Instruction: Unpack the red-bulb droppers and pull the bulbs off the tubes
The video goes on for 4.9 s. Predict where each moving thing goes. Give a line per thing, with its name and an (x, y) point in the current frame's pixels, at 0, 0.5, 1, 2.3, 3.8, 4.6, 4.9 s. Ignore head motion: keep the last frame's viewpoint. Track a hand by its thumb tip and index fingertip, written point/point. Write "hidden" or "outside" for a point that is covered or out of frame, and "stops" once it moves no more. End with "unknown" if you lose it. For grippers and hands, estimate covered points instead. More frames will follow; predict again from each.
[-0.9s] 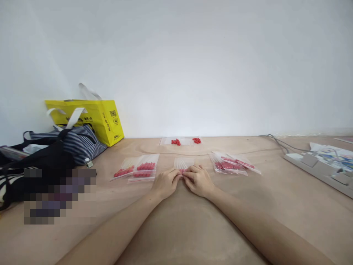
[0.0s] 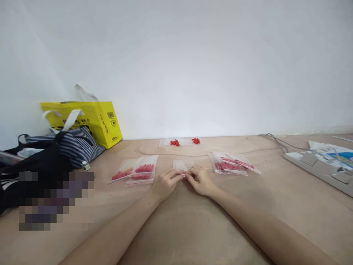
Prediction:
clear zip bag: (183, 169) (183, 169) (182, 170) (185, 169) (180, 174) (178, 177) (177, 178)
right hand: (188, 175)/(188, 180) (185, 180)/(183, 180) (186, 178)/(185, 183) (187, 178)/(186, 181) (191, 181)/(188, 179) (187, 189)/(186, 179) (188, 186)/(186, 180)

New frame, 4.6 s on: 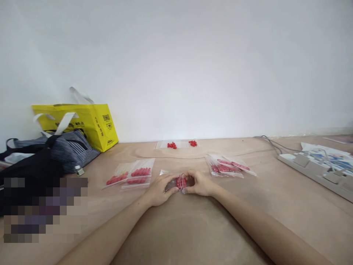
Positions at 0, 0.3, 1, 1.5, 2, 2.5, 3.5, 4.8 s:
bunch of red-bulb droppers: hidden (185, 182) (192, 189) (214, 187) (198, 174) (199, 170) (188, 175) (188, 175)
bunch of red-bulb droppers: hidden hidden hidden hidden hidden hidden (178, 182) (200, 176)
left hand: (177, 189)/(182, 176) (177, 188)/(180, 177) (169, 192)/(171, 181) (168, 191)/(170, 181) (168, 191)/(170, 181) (168, 191)/(170, 180) (169, 192)/(175, 183) (169, 193)/(173, 184)
right hand: (184, 193)/(183, 183) (184, 190)/(182, 184) (194, 193)/(191, 186) (216, 189)/(213, 186) (197, 174)/(197, 174) (200, 172)/(198, 170) (182, 187)/(182, 185) (198, 178)/(199, 177)

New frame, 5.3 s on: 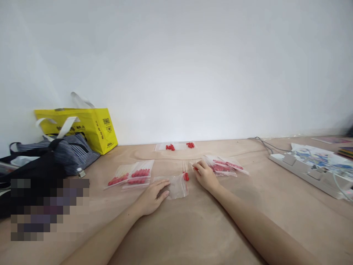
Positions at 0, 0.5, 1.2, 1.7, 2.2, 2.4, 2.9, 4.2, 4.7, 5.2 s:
clear zip bag: (174, 186) (174, 187) (173, 187) (171, 181) (147, 165) (139, 165) (146, 164) stops
clear zip bag: (119, 175) (119, 175) (119, 175) (119, 175) (119, 175) (119, 175) (120, 173) (170, 176) stops
left hand: (168, 191)/(171, 184) (168, 191)/(171, 183) (168, 199)/(172, 190) (167, 190)/(165, 174) (140, 169)/(135, 162) (134, 166)/(125, 162) (112, 179)/(114, 179) (175, 185)/(174, 190) (173, 187)/(171, 191) (174, 188)/(171, 192)
right hand: (196, 169)/(191, 168) (190, 177)/(189, 174) (189, 184)/(189, 181) (187, 181)/(188, 185) (188, 182)/(188, 176) (187, 188)/(185, 182) (186, 190)/(183, 187) (186, 191)/(184, 188) (184, 192)/(179, 189) (177, 187)/(177, 190)

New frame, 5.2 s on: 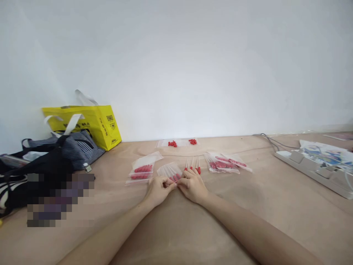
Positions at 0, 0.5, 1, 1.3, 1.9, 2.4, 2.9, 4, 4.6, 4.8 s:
clear zip bag: (170, 174) (168, 175) (169, 175) (168, 174) (168, 176) (169, 178) (169, 183) stops
left hand: (176, 184)/(173, 188) (174, 188)/(173, 189) (174, 184)/(172, 189) (175, 187)/(175, 190) (174, 184)/(179, 183) (169, 179)/(172, 182) (173, 189)/(177, 185) (173, 193)/(176, 185) (170, 190)/(176, 186) (170, 191)/(176, 186)
right hand: (179, 183)/(178, 185) (178, 185)/(177, 187) (177, 186)/(177, 189) (177, 187)/(176, 191) (177, 186)/(176, 191) (182, 188)/(182, 190) (182, 187)/(182, 189) (180, 200)/(180, 192) (178, 194)/(174, 189) (181, 190)/(176, 190)

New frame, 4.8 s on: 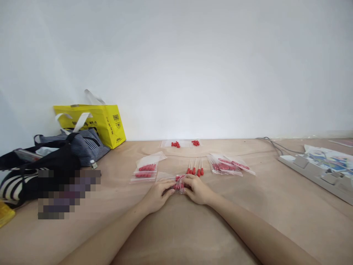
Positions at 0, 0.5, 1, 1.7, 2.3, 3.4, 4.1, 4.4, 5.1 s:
clear zip bag: (173, 182) (176, 183) (176, 183) (176, 183) (176, 183) (177, 190) stops
bunch of red-bulb droppers: (181, 185) (190, 185) (205, 177) (200, 164) (202, 170) stops
bunch of red-bulb droppers: hidden hidden hidden hidden hidden (179, 182) (180, 185) (182, 191) (193, 187)
right hand: (184, 190)/(180, 189) (194, 189)/(190, 180) (207, 179)/(205, 179) (199, 167)/(199, 166) (199, 173)/(199, 169) (185, 190)/(181, 183) (184, 190)/(183, 184) (182, 200)/(184, 191) (194, 191)/(193, 189)

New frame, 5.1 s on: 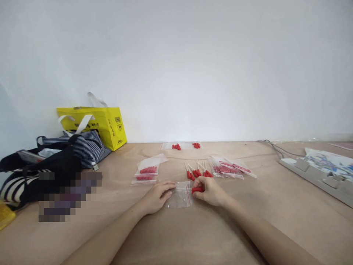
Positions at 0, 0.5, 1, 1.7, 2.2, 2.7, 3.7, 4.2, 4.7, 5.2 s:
clear zip bag: (179, 194) (179, 194) (180, 195) (180, 195) (180, 195) (180, 195) (179, 193) (126, 172) (123, 172) (123, 172)
bunch of red-bulb droppers: (195, 190) (214, 163) (206, 170) (207, 171) (205, 171) (206, 167) (207, 170) stops
left hand: (171, 193)/(179, 188) (171, 193)/(179, 188) (171, 193)/(179, 187) (171, 193)/(178, 187) (171, 193)/(178, 188) (171, 193)/(178, 187) (170, 191)/(171, 189) (132, 167)/(129, 170) (145, 177)/(148, 175) (143, 171)/(146, 174)
right hand: (196, 194)/(195, 191) (214, 164)/(214, 163) (202, 170)/(202, 169) (207, 170)/(205, 171) (202, 173)/(201, 170) (200, 175)/(196, 171) (200, 175)/(194, 173) (197, 174)/(196, 174) (203, 175)/(200, 172) (203, 178)/(202, 172)

